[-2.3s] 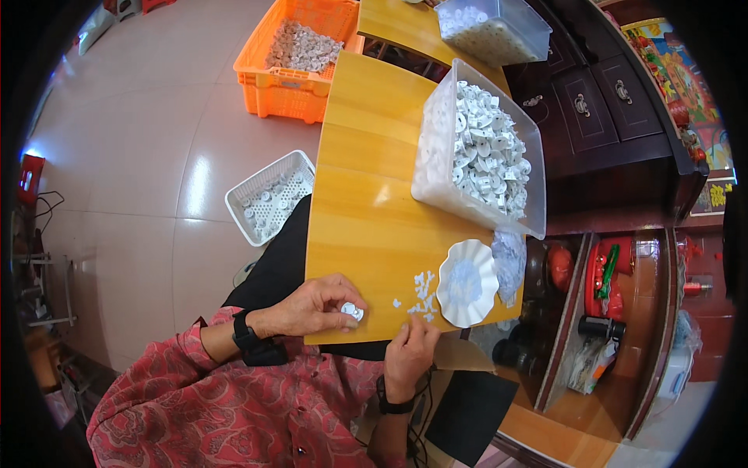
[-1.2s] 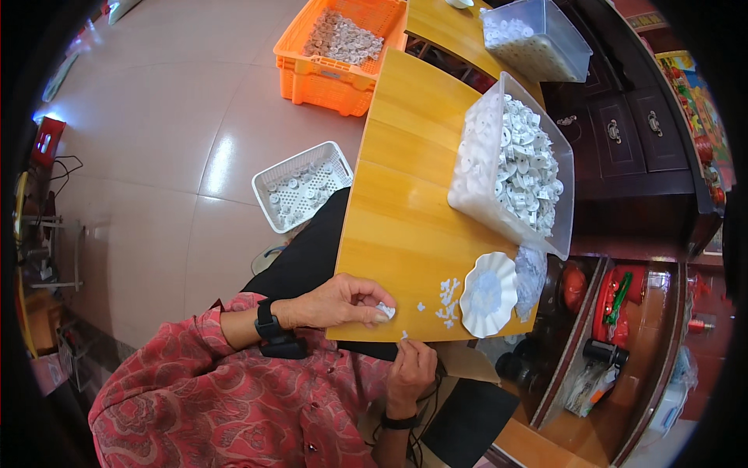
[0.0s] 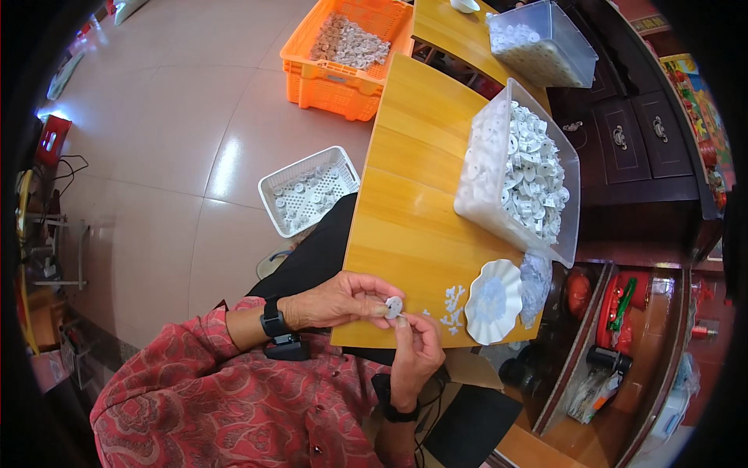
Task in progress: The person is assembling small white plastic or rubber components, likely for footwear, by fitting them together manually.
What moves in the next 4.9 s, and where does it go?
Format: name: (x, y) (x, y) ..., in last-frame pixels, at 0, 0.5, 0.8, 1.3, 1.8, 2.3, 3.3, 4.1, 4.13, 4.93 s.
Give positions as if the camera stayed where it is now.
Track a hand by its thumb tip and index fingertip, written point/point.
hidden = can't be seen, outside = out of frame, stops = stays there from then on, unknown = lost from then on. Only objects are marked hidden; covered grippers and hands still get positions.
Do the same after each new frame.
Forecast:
left hand: (380, 307)/(400, 297) (383, 304)/(400, 298) (382, 308)/(399, 300) (384, 312)/(398, 304) (382, 308)/(396, 302) (382, 309)/(396, 303) (383, 306)/(394, 301) (380, 315)/(396, 298) (380, 315)/(396, 298) (376, 322)/(395, 299)

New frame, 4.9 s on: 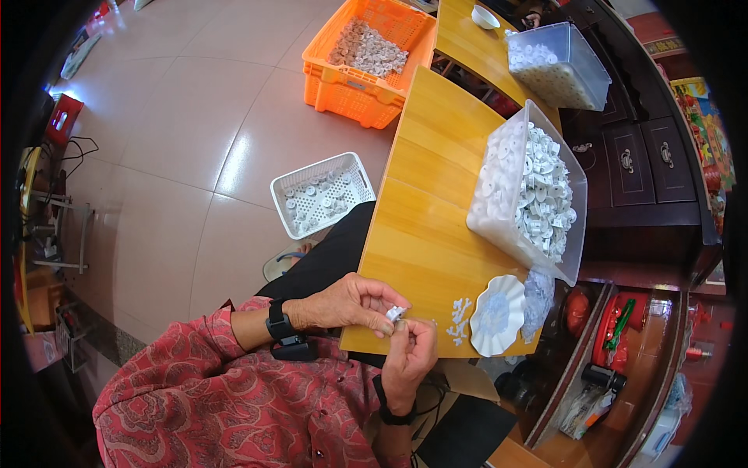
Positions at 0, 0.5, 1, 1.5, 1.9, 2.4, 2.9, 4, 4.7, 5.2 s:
left hand: (388, 329)/(406, 308) (387, 330)/(404, 307) (391, 329)/(406, 311) (388, 316)/(406, 298) (385, 319)/(404, 300) (386, 329)/(406, 307) (383, 325)/(402, 307) (403, 322)/(421, 304) (396, 321)/(413, 303) (295, 191)/(300, 189)
right hand: (401, 324)/(404, 329) (398, 324)/(402, 326) (401, 326)/(400, 327) (397, 321)/(401, 323) (397, 321)/(405, 326) (392, 320)/(400, 325) (393, 320)/(400, 324) (409, 322)/(414, 324) (406, 320)/(409, 323) (406, 346)/(410, 348)

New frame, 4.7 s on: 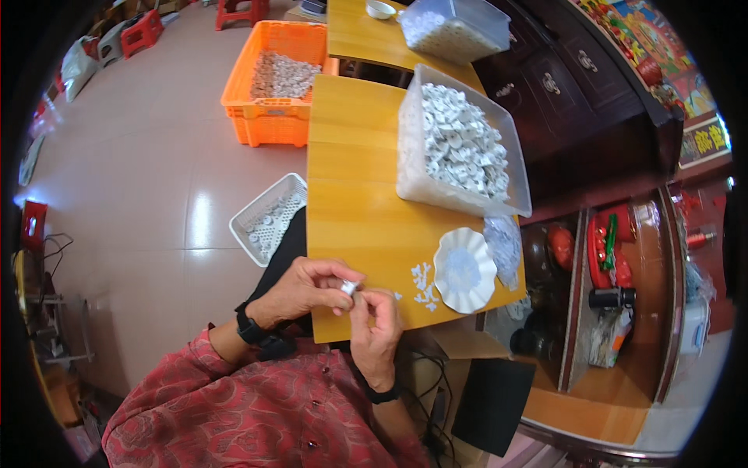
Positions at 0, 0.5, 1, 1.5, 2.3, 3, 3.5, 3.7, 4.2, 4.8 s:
black cable: (430, 380) (430, 380) (420, 390) (412, 398) (421, 386) (437, 384) (432, 385) (424, 388) (420, 396) (422, 394)
left hand: (347, 299)/(360, 278) (247, 223)/(252, 221) (247, 214)/(252, 214) (266, 218)/(272, 218) (275, 223)/(281, 221) (435, 364)/(435, 350) (442, 366)/(448, 344) (439, 365)/(445, 349) (434, 374)/(444, 360) (445, 378)/(444, 362)
right hand: (358, 296)/(363, 298) (372, 323)/(377, 323) (419, 397)/(417, 394) (412, 408)/(416, 407) (407, 383)/(407, 386) (447, 390)/(454, 381) (425, 393)/(439, 388) (424, 398)/(432, 390) (425, 407)/(429, 397) (422, 411)/(429, 400)

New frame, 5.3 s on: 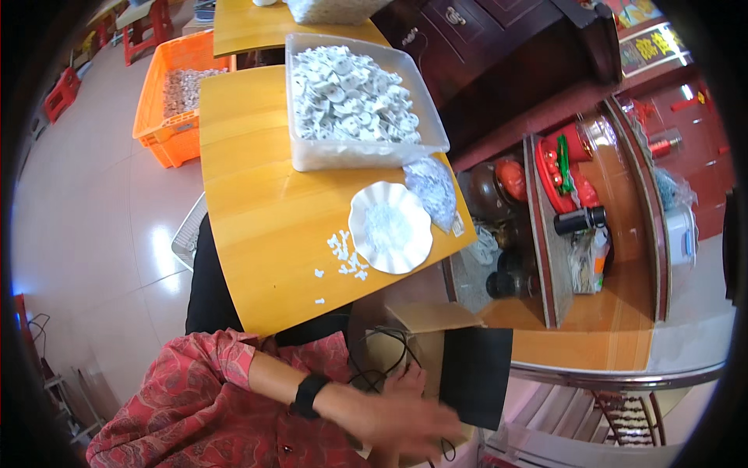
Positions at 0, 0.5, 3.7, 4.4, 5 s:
left hand: (427, 451)/(452, 424) outside/(455, 462) unknown
right hand: (402, 371)/(410, 362) (438, 309)/(440, 300) (543, 405)/(544, 370) (328, 292)/(334, 288) (338, 296)/(340, 289)

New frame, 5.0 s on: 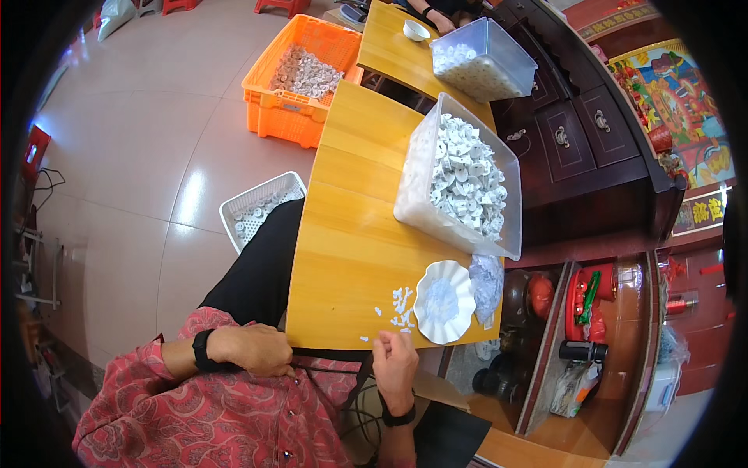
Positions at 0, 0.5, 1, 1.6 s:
left hand: (292, 378)/(279, 366) (300, 301)/(296, 295) (335, 316)/(339, 304) (330, 308)/(337, 298)
right hand: (378, 339)/(383, 335) (382, 322)/(388, 314) (426, 304)/(431, 295) (457, 214)/(469, 209)

